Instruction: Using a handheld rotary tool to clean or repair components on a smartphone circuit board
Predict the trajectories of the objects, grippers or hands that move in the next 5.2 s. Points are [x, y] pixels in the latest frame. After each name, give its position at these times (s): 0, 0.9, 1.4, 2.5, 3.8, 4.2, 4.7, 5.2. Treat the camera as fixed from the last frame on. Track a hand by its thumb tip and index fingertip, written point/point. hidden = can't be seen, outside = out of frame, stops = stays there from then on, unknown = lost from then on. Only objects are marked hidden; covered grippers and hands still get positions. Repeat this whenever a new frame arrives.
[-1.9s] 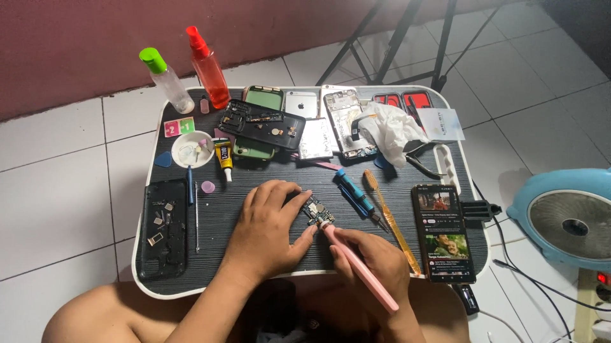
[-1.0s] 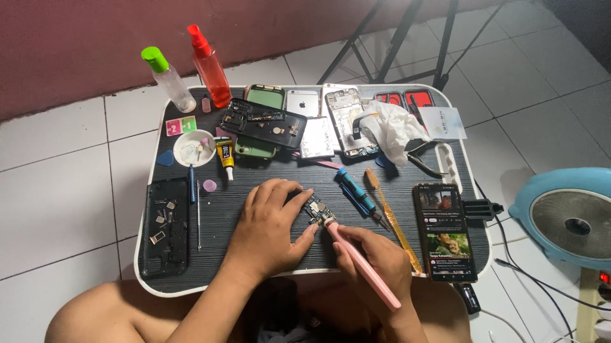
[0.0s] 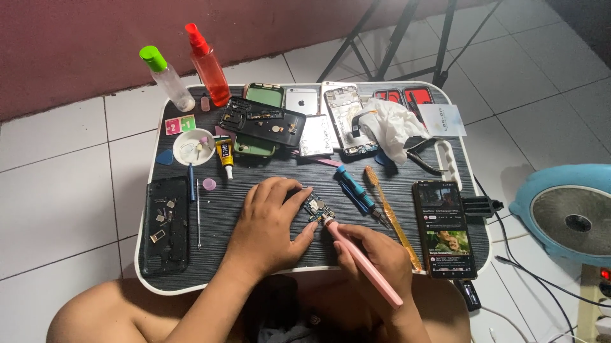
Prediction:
pink handheld rotary tool: [365, 263] [364, 262] [366, 261] [367, 263] [379, 256] [390, 226] [389, 202] [375, 197]
right hand: [338, 243]/[340, 230] [340, 242]/[342, 230] [340, 242]/[342, 228] [341, 243]/[342, 229] [355, 235]/[361, 208] [350, 207]/[348, 219] [362, 190]/[354, 205] [345, 186]/[349, 201]

